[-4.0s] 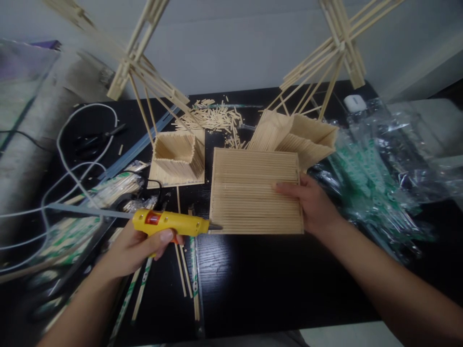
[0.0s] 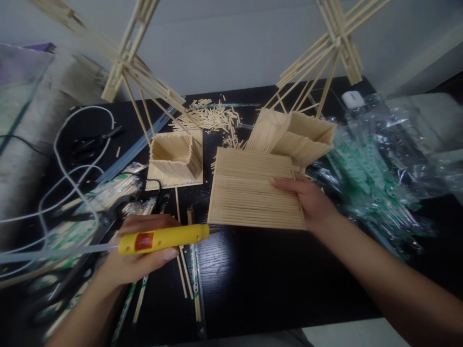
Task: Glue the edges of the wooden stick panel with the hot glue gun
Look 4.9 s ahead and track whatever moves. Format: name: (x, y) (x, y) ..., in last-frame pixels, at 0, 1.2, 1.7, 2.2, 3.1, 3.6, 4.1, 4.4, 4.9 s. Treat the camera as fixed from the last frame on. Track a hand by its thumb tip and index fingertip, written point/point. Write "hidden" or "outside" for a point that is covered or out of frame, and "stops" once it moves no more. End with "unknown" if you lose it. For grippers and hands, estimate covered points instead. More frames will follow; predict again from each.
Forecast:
yellow hot glue gun: (163, 239) (162, 229) (163, 228) (163, 228) (165, 223) (165, 230) (168, 222) (169, 229) (168, 221)
left hand: (181, 247)/(185, 246) (178, 231)/(178, 237) unknown

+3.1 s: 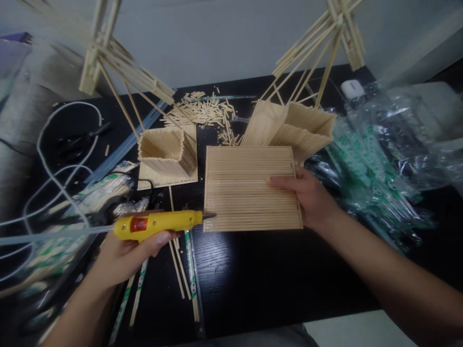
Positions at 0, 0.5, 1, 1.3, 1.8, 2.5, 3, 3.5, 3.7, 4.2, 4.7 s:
yellow hot glue gun: (158, 225) (158, 232) (160, 223) (162, 230) (161, 221) (150, 211) (134, 207) (158, 225) (159, 222) (148, 213) (157, 219)
flat wooden stick panel: (252, 188) (253, 187) (253, 187) (252, 187) (250, 190) (243, 208) (240, 221) (245, 201) (247, 198) (244, 204) (246, 200)
left hand: (169, 232)/(174, 237) (167, 243)/(175, 244) (167, 234)/(177, 238) (167, 240)/(175, 244) (169, 227)/(176, 238) (159, 216)/(166, 225) (147, 208)/(157, 215) (168, 232)/(172, 236) (171, 229)/(173, 238) (158, 219)/(167, 224) (164, 228)/(161, 243)
right hand: (262, 178)/(264, 170) (263, 178)/(266, 170) (263, 182)/(268, 174) (262, 180)/(266, 172) (261, 183)/(263, 175) (255, 200)/(256, 191) (251, 210)/(249, 197) (257, 191)/(259, 183) (256, 189)/(257, 181) (254, 194)/(255, 186) (256, 192)/(260, 185)

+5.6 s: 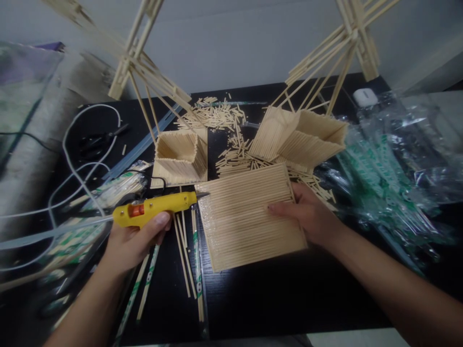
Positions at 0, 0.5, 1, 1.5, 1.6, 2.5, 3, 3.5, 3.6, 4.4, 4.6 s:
yellow hot glue gun: (158, 210) (152, 205) (157, 204) (161, 205) (162, 206) (166, 210) (172, 218) (169, 211) (167, 208) (165, 210) (160, 207)
flat wooden stick panel: (251, 217) (251, 218) (251, 222) (253, 216) (253, 215) (254, 209) (257, 204) (255, 205) (254, 206) (254, 206) (252, 212)
right hand: (260, 210)/(260, 198) (260, 213)/(260, 199) (261, 213)/(260, 200) (263, 205)/(262, 195) (263, 204)/(263, 195) (265, 200)/(264, 190) (268, 196)/(269, 187) (267, 199)/(269, 189) (267, 200)/(268, 190) (266, 198)/(266, 191) (262, 205)/(265, 196)

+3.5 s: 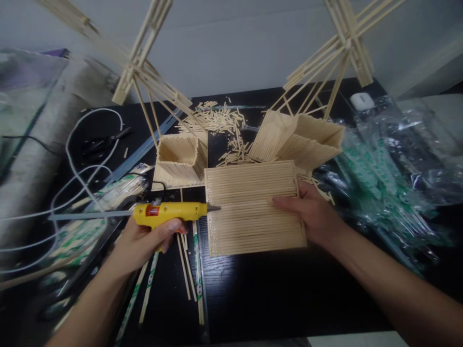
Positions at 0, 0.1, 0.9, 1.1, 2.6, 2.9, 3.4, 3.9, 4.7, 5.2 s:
yellow hot glue gun: (170, 213) (168, 211) (166, 212) (161, 209) (173, 220) (177, 228) (168, 211) (157, 204) (156, 206) (151, 206)
flat wooden stick panel: (255, 207) (254, 208) (254, 208) (252, 214) (256, 207) (258, 202) (253, 210) (249, 221) stops
left hand: (178, 221)/(182, 230) (177, 217)/(182, 226) (176, 219)/(174, 234) (170, 213)/(168, 232) (181, 227)/(184, 241) (183, 238)/(184, 246) (180, 217)/(183, 228) (168, 207)/(178, 219) (167, 210)/(176, 221) (163, 211)/(173, 219)
right hand: (266, 201)/(269, 191) (266, 202)/(268, 192) (265, 200)/(265, 193) (262, 207)/(264, 198) (267, 198)/(269, 189) (268, 191)/(269, 181) (265, 202)/(267, 193) (261, 214)/(258, 202) (261, 211)/(260, 201) (258, 217)/(258, 203)

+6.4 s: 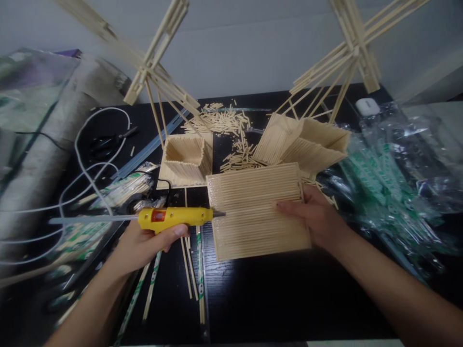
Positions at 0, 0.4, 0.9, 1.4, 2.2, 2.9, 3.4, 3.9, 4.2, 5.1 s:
yellow hot glue gun: (174, 218) (182, 228) (175, 214) (182, 224) (171, 206) (162, 203) (159, 205) (165, 206) (165, 208) (180, 225)
flat wooden stick panel: (258, 211) (262, 204) (258, 212) (262, 203) (255, 214) (253, 219) (252, 221) (255, 218) (255, 218) (261, 206)
left hand: (186, 226)/(181, 238) (190, 238)/(189, 240) (188, 221)/(187, 230) (192, 234)/(187, 241) (183, 210)/(185, 221) (175, 203)/(180, 216) (174, 207)/(177, 218) (181, 208)/(181, 222) (177, 212)/(179, 225) (188, 232)/(186, 242)
right hand: (269, 203)/(269, 196) (271, 196)/(275, 188) (268, 204)/(268, 197) (272, 198)/(276, 186) (265, 209)/(267, 200) (261, 217)/(260, 204) (263, 218)/(261, 205) (264, 214)/(265, 203) (264, 212)/(264, 202) (271, 197)/(275, 189)

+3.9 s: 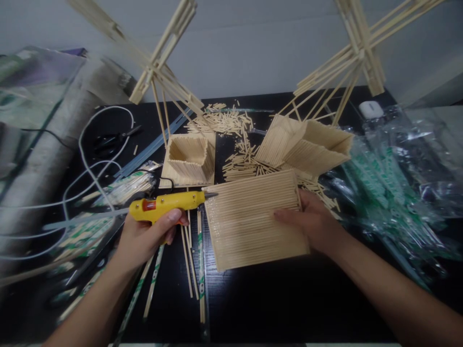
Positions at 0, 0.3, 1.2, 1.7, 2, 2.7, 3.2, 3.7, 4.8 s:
yellow hot glue gun: (167, 205) (167, 207) (182, 224) (183, 228) (177, 215) (150, 197) (157, 199) (154, 202) (165, 205)
flat wooden stick panel: (257, 219) (257, 219) (263, 207) (264, 205) (260, 212) (253, 229) (247, 237) (248, 223) (251, 218)
left hand: (183, 208)/(183, 221) (179, 212)/(181, 224) (190, 231)/(188, 241) (189, 240)/(186, 245) (184, 223)/(186, 234) (164, 202)/(174, 213) (177, 207)/(182, 209) (158, 207)/(174, 211) (176, 208)/(183, 212)
right hand: (266, 215)/(267, 204) (266, 213)/(266, 203) (273, 198)/(277, 190) (274, 199)/(279, 189) (273, 204)/(277, 198) (266, 221)/(262, 206) (258, 230)/(255, 216) (260, 217)/(260, 207) (264, 209)/(262, 202)

